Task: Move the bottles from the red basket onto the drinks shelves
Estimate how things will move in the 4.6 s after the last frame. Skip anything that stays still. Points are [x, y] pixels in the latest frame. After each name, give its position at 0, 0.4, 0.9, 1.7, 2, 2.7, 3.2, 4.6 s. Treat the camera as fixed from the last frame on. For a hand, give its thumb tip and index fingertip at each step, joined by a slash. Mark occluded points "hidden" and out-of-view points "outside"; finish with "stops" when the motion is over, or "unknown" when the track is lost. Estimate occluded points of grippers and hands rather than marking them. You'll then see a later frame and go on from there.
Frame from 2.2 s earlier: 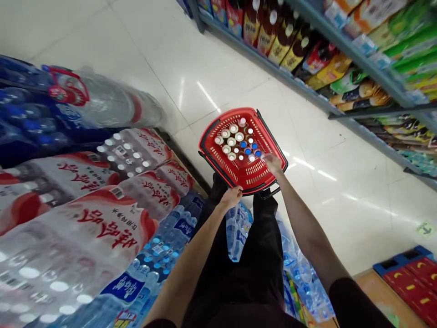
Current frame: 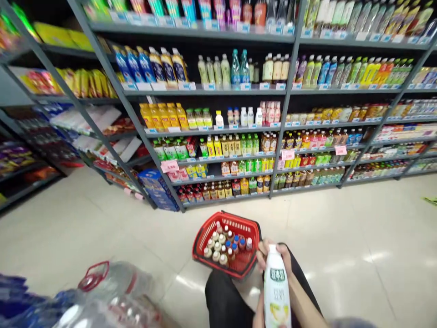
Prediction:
white soy milk bottle: [277, 290] [274, 292] [267, 286] [267, 277] [264, 275] [268, 278] [267, 276] [270, 279]
left hand: [286, 310]/[264, 263] outside/[261, 277] outside/[257, 277] [287, 316]/[257, 273] [270, 306]/[264, 283] [271, 313]/[272, 293] [278, 310]/[259, 278] [289, 313]/[255, 272]
right hand: [274, 242]/[268, 251] [267, 246]/[262, 252] [261, 246]/[252, 253] [263, 239]/[259, 243] [267, 234]/[258, 237] [274, 229]/[255, 237] [272, 230]/[257, 239] [274, 229]/[257, 231]

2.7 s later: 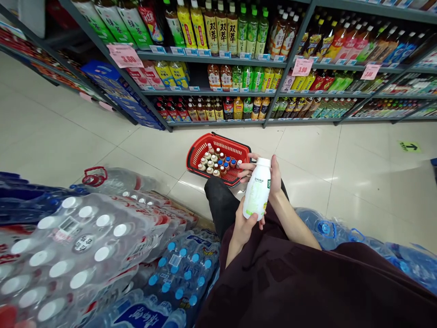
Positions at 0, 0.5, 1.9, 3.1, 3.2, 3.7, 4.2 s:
white soy milk bottle: [257, 190] [256, 189] [257, 191] [256, 193] [257, 193] [260, 193] [265, 195]
left hand: [257, 213]/[257, 199] [262, 211]/[247, 189] [270, 212]/[243, 185] [251, 214]/[266, 207] [253, 215]/[266, 209] [265, 217]/[264, 206] [272, 220]/[260, 199]

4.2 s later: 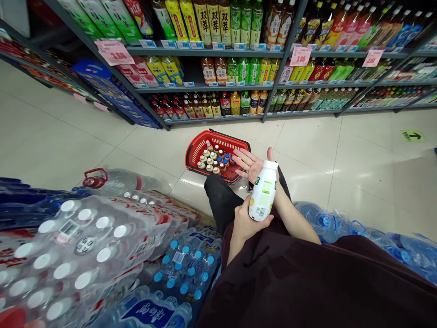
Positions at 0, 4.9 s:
left hand: [271, 216]/[259, 196] [193, 184]/[182, 189]
right hand: [266, 147]/[240, 149] [224, 68]/[226, 68]

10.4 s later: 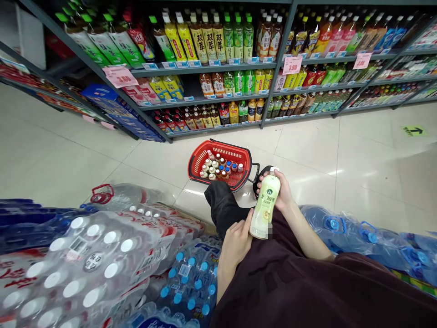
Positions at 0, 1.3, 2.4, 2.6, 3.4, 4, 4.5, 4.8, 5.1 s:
left hand: [246, 229]/[253, 207] [249, 222]/[248, 210] [264, 239]/[249, 222] [264, 239]/[249, 221] [255, 232]/[251, 211] [261, 230]/[249, 207] [261, 232]/[248, 209] [261, 237]/[250, 212] [262, 246]/[257, 221]
right hand: [274, 170]/[267, 175] [284, 169]/[277, 172] [283, 171]/[277, 176] [283, 172]/[276, 176] [288, 174]/[281, 178] [279, 175]/[272, 177] [274, 175]/[268, 178] [275, 174]/[266, 176] [282, 176]/[274, 179]

